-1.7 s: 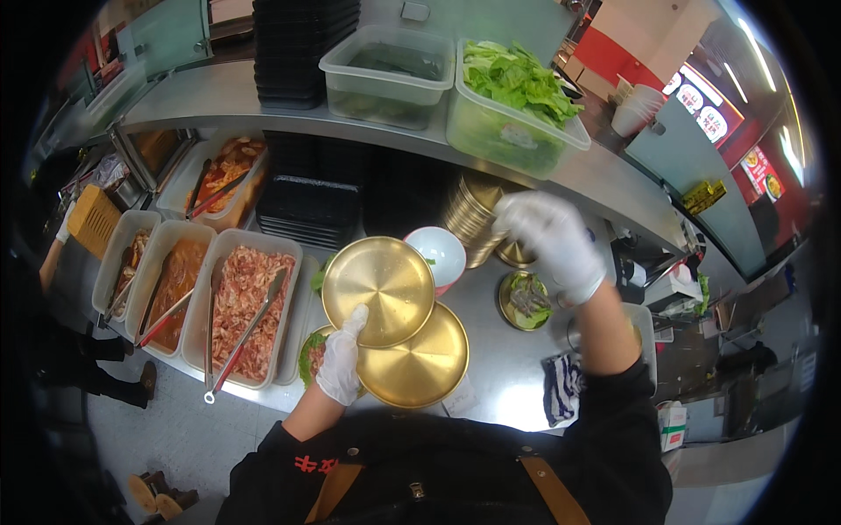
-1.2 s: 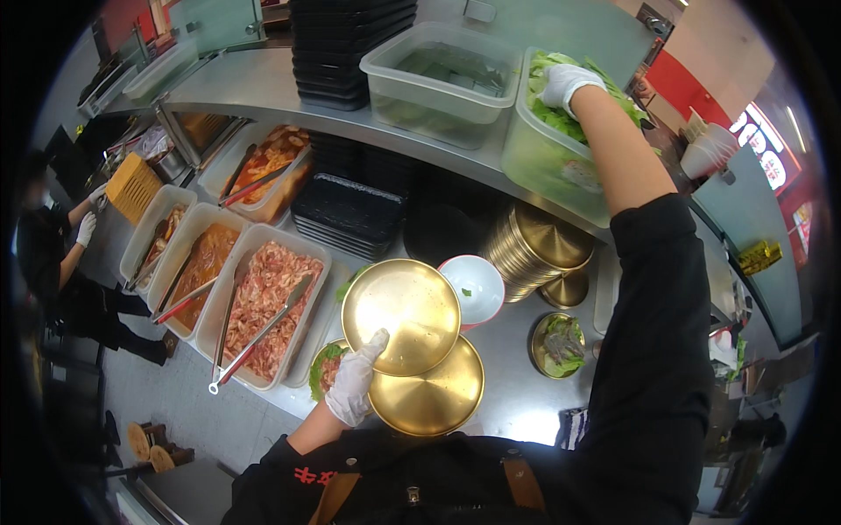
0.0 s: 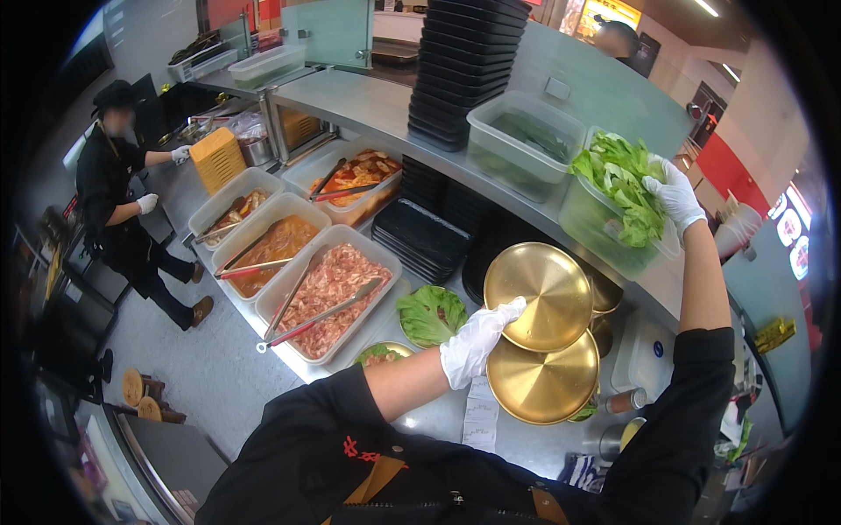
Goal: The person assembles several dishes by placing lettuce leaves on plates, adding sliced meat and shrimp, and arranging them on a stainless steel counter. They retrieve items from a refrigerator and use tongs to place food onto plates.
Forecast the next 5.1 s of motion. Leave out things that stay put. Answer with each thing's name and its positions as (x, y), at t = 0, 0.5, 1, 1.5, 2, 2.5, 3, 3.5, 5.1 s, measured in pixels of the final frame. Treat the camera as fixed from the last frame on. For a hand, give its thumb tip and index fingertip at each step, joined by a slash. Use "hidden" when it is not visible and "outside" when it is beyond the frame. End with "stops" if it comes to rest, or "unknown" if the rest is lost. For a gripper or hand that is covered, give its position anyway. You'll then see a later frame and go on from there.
round gold plate: (537, 297) (509, 287) (498, 307) (501, 303) (439, 320) (425, 333) (411, 388) (393, 407) outside
round gold plate: (543, 370) (517, 363) (498, 376) (504, 381) (456, 381) (444, 392) (449, 437) (443, 443) (210, 524)
large ruffled lettuce leaf: (633, 181) (658, 126) (498, 272) (497, 286) (431, 304) (414, 315) (392, 378) (376, 400) outside
green lettuce leaf: hidden hidden hidden hidden hidden hidden hidden (431, 293) (180, 509)
left hand: (522, 300)/(534, 306) (496, 288)/(509, 294) (481, 303)/(491, 297) (486, 317)/(495, 312) (422, 328)/(436, 324) (405, 339)/(419, 335) (388, 401)/(406, 386) (374, 430)/(380, 409) outside/(175, 515)
right hand: (647, 178)/(649, 163) (684, 147)/(689, 129) (509, 336)/(497, 302) (500, 354)/(495, 317) (601, 172)/(604, 156) (611, 178)/(620, 173) (594, 157)/(585, 138) (580, 126)/(571, 127) (210, 524)/(211, 513)

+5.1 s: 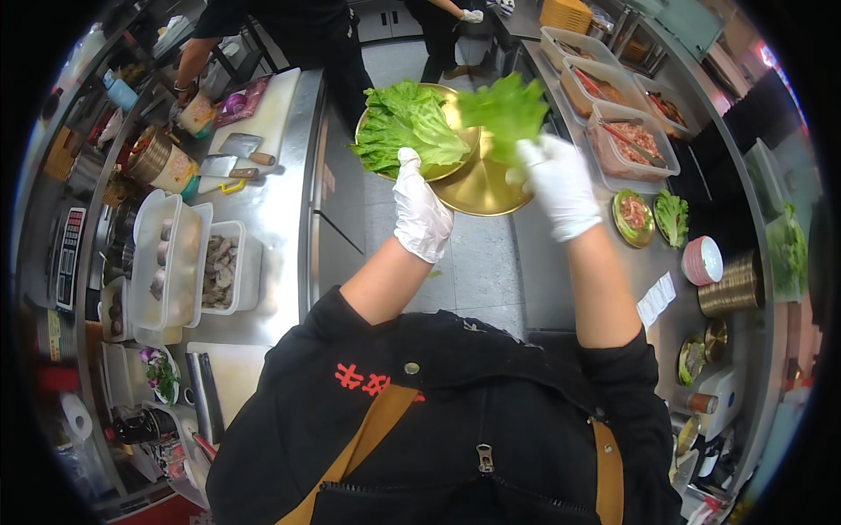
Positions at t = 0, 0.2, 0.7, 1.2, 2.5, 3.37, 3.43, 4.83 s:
round gold plate: (417, 133) (382, 137) (374, 143) (437, 151) (619, 254) (630, 403) (628, 410) (563, 374)
round gold plate: (481, 161) (447, 167) (436, 180) (497, 184) (600, 300) (572, 432) (569, 436) (532, 431)
large ruffled lettuce leaf: (405, 127) (369, 133) (358, 140) (416, 141) (609, 252) (635, 393) (633, 399) (565, 371)
green lettuce leaf: (505, 115) (434, 152) (415, 174) (499, 184) (590, 304) (566, 420) (563, 424) (520, 433)
left hand: (410, 145)/(430, 132) (371, 150)/(392, 137) (361, 154)/(390, 141) (401, 153)/(417, 142) (617, 244)/(612, 235) (628, 385)/(629, 384) (628, 395)/(629, 390) (549, 379)/(553, 381)
right hand: (532, 146)/(528, 147) (472, 153)/(482, 156) (440, 205)/(404, 173) (466, 214)/(460, 195) (614, 198)/(614, 195) (685, 392)/(678, 386) (681, 407)/(675, 400) (586, 402)/(577, 379)

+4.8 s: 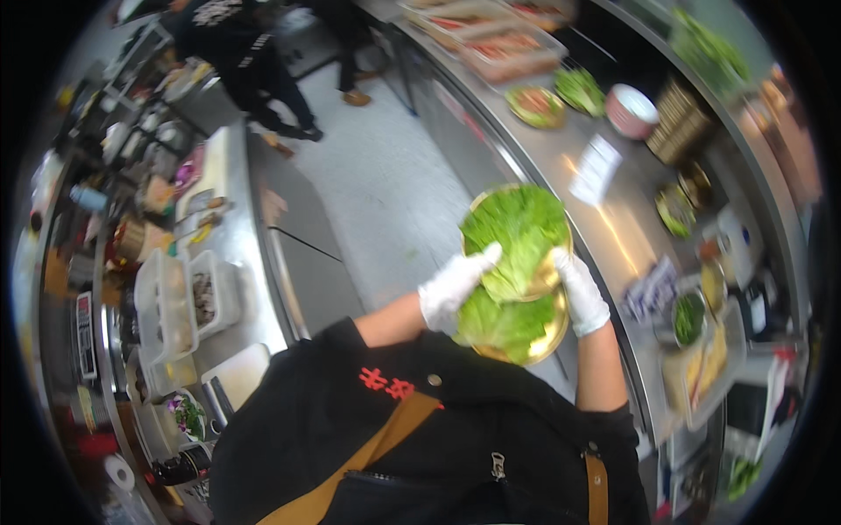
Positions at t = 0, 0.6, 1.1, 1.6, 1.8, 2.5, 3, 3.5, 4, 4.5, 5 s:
round gold plate: (518, 243) (391, 183) (346, 164) (295, 163) (301, 161) (350, 126) (404, 150) (427, 185) (429, 187) (443, 177) (450, 187)
round gold plate: (516, 315) (422, 244) (381, 208) (317, 201) (319, 196) (377, 162) (405, 185) (414, 207) (421, 211) (438, 217) (450, 228)
large ruffled lettuce leaf: (515, 236) (383, 179) (341, 162) (292, 160) (298, 157) (344, 123) (402, 148) (426, 184) (428, 186) (441, 172) (448, 182)
green lettuce leaf: (505, 322) (409, 255) (373, 217) (312, 210) (316, 206) (370, 168) (397, 188) (408, 210) (413, 212) (430, 219) (445, 230)
stainless steel fridge door with red label: (467, 147) (467, 147) (479, 165) (466, 170) (446, 147) (363, 166) stops
plain stainless steel fridge door: (579, 338) (579, 338) (579, 338) (579, 338) (579, 338) (579, 338) (577, 334) (608, 359) (593, 338) (561, 343) (554, 348)
left hand: (497, 246)/(514, 255) (378, 199)/(394, 200) (338, 174)/(359, 178) (289, 173)/(311, 177) (294, 167)/(317, 173) (344, 131)/(357, 136) (396, 154)/(406, 160) (418, 188)/(424, 192) (419, 190)/(426, 195) (431, 180)/(436, 188) (439, 188)/(444, 196)
right hand: (561, 262)/(543, 248) (481, 191)/(468, 190) (547, 219)/(543, 212) (491, 234)/(492, 235) (456, 211)/(468, 200) (432, 220)/(443, 219) (604, 274)/(598, 271) (662, 336)/(655, 332) (641, 287)/(649, 291) (610, 332)/(624, 347) (573, 349)/(590, 361)

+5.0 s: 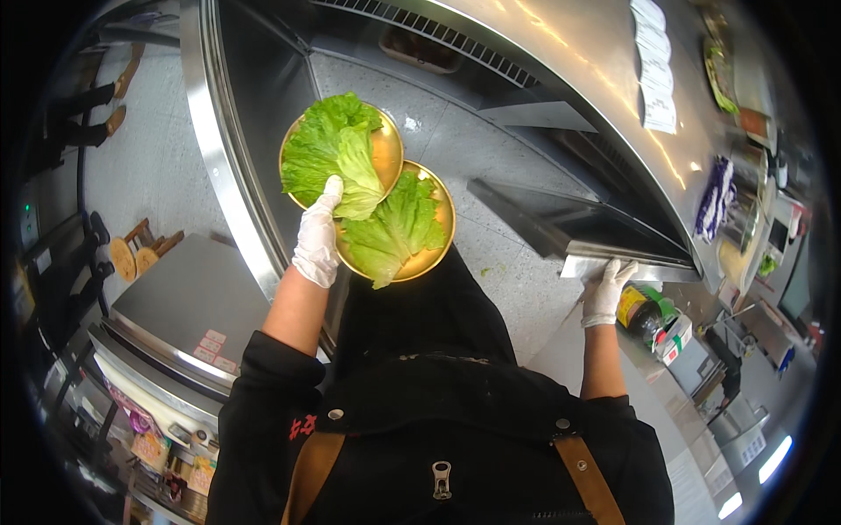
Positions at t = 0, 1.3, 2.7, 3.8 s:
round gold plate: (342, 157) (287, 172) (289, 172) (291, 167)
round gold plate: (396, 220) (310, 230) (342, 211) (338, 215)
large ruffled lettuce leaf: (332, 154) (281, 164) stops
green lettuce leaf: (392, 228) (307, 233) (341, 215) (337, 220)
plain stainless steel fridge door: (578, 234) (592, 306) (596, 356) (596, 356)
left hand: (332, 180)/(344, 174) (282, 183)/(291, 185) (289, 190)/(304, 168) (286, 188)/(303, 171)
right hand: (613, 256)/(630, 251) (568, 390)/(590, 389) (630, 44)/(622, 26) (613, 52)/(628, 59)

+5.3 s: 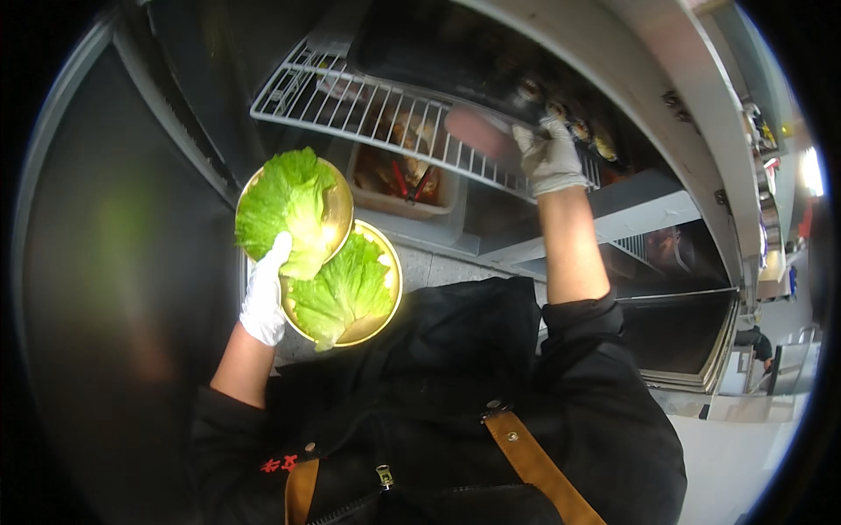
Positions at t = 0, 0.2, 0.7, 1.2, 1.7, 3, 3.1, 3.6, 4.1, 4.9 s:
round gold plate: (294, 213) (288, 213) (280, 215) (268, 224) (271, 250) (168, 460) (169, 470) (297, 359) outside (731, 75)
round gold plate: (340, 282) (332, 286) (332, 295) (325, 297) (329, 320) (263, 484) (265, 491) (417, 451) (635, 68) (733, 122)
large ruffled lettuce leaf: (285, 210) (279, 210) (270, 212) (258, 223) (262, 249) (157, 466) (156, 477) (264, 360) outside (730, 70)
green lettuce leaf: (339, 289) (329, 292) (330, 302) (324, 303) (329, 327) (264, 494) (267, 501) (414, 463) (635, 68) (733, 127)
large metal tray of foil cups: (480, 72) (500, 94) (510, 63) (492, 98) (423, 142) (444, 274) (464, 252) (652, 183) (753, 135) (762, 129)
left hand: (281, 239)/(299, 231) (274, 234)/(296, 228) (265, 240)/(289, 232) (261, 247)/(278, 240) (260, 271)/(270, 267) (186, 499)/(190, 456) (191, 511)/(189, 464) (291, 435)/(318, 364) outside/(622, 3) (735, 81)/(725, 83)
right hand: (543, 115)/(534, 117) (541, 123)/(539, 115) (580, 114)/(576, 107) (598, 123)/(584, 107) (546, 130)/(526, 124) (524, 289)/(499, 275) (541, 273)/(513, 260) (665, 221)/(631, 192) (734, 178)/(722, 156) (756, 138)/(748, 130)

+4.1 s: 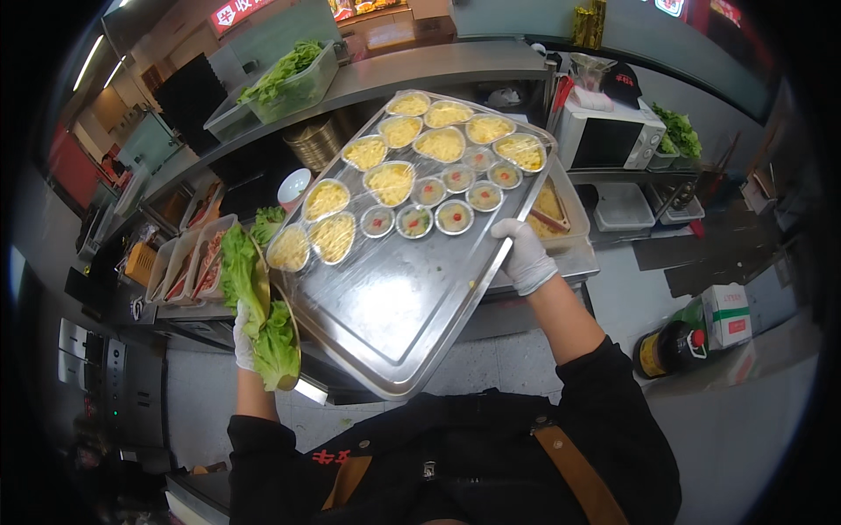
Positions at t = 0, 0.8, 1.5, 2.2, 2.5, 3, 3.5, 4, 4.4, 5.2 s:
round gold plate: (247, 277) (435, 110) (480, 82) (374, 236) (318, 424) (277, 469) (257, 490) (216, 454) (232, 457) (300, 400)
round gold plate: (276, 341) (475, 158) (519, 117) (443, 240) (375, 392) (319, 442) (293, 476) (248, 455) (266, 460) (320, 406)
large ruffled lettuce leaf: (240, 273) (427, 107) (473, 79) (366, 239) (311, 431) (272, 472) (253, 492) (212, 455) (227, 458) (297, 401)
green lettuce leaf: (273, 345) (472, 170) (518, 125) (448, 253) (384, 401) (329, 449) (298, 482) (252, 462) (269, 466) (321, 410)
stainless steel fridge door with red label: (256, 406) (256, 406) (256, 406) (256, 406) (256, 406) (256, 406) (318, 345) (292, 357) (267, 377) (270, 440)
large metal tray of foil cups: (407, 236) (553, 77) (542, 64) (524, 57) (524, 57) (524, 57) (524, 57) (524, 57) hidden hidden
left hand: (244, 307)/(259, 295) (430, 122)/(443, 123) (480, 89)/(484, 94) (385, 243)/(385, 240) (332, 430)/(328, 417) (286, 478)/(289, 460) (261, 495)/(271, 483) (219, 463)/(228, 454) (232, 466)/(243, 459) (299, 408)/(307, 405)
right hand: (494, 237)/(478, 220) (591, 68)/(579, 71) (555, 49)/(545, 54) (588, 32)/(581, 28) outside (350, 331)/(341, 339) (378, 315)/(370, 316) (357, 370)/(352, 381) (299, 448)/(298, 420) (371, 303)/(371, 309)

